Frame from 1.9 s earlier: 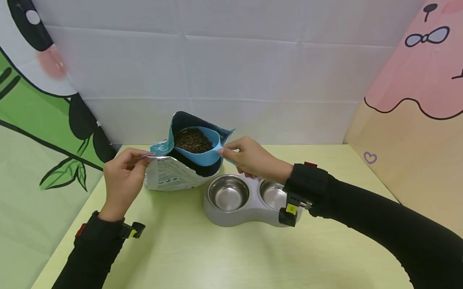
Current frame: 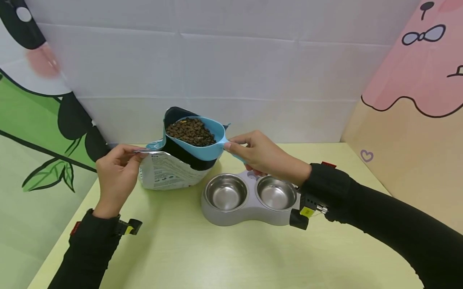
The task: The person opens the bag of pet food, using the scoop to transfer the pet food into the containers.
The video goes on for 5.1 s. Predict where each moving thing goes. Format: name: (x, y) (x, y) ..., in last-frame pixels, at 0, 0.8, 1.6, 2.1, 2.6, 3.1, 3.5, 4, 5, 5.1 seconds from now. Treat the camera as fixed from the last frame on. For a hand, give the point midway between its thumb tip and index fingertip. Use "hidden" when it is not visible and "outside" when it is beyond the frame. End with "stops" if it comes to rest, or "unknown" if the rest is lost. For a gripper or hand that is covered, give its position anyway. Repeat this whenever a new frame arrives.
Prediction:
blue plastic scoop: (199, 137) (204, 135) (204, 135) (203, 136) (208, 134) (221, 130) (232, 128) (242, 127) (261, 134) (264, 135)
right hand: (217, 148) (222, 147) (222, 148) (222, 148) (227, 146) (240, 144) (250, 141) (258, 141) (276, 147) (278, 148)

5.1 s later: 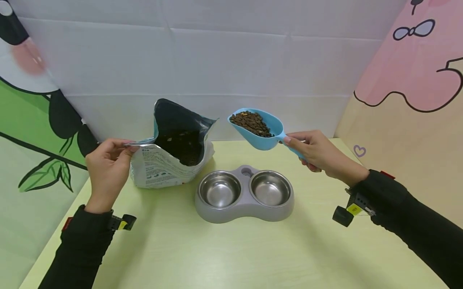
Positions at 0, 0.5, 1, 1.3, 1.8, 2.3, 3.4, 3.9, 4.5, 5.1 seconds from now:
blue plastic scoop: (260, 128) (269, 133) (275, 141) (280, 147) (285, 157) (294, 169) (296, 188) (295, 189) (296, 188) (297, 185)
right hand: (275, 141) (283, 145) (291, 153) (296, 160) (301, 169) (311, 179) (312, 191) (309, 191) (308, 188) (308, 184)

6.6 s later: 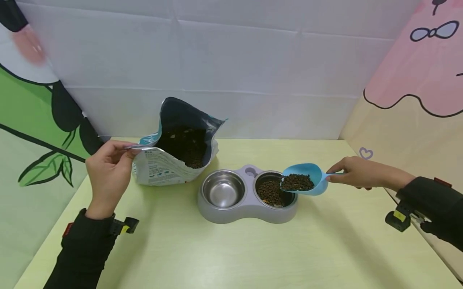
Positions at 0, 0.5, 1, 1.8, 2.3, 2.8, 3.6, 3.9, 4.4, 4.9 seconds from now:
blue plastic scoop: (306, 179) (305, 179) (305, 175) (307, 173) (302, 170) (295, 168) (281, 162) (278, 158) (275, 153) (268, 148)
right hand: (318, 179) (317, 179) (316, 176) (320, 179) (316, 173) (313, 171) (302, 166) (299, 163) (300, 157) (296, 153)

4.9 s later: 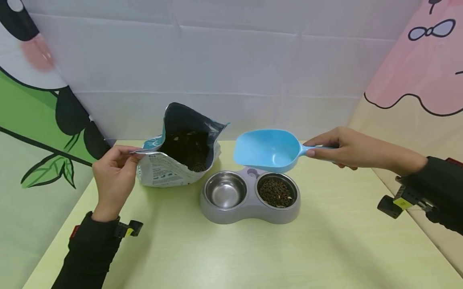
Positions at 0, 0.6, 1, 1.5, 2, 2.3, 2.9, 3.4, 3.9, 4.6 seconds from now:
blue plastic scoop: (269, 150) (255, 147) (242, 145) (235, 145) (228, 144) (222, 145) (213, 141) (207, 139) (200, 140) (196, 143)
right hand: (296, 155) (282, 151) (270, 148) (263, 147) (252, 146) (245, 146) (232, 140) (219, 137) (214, 134) (203, 135)

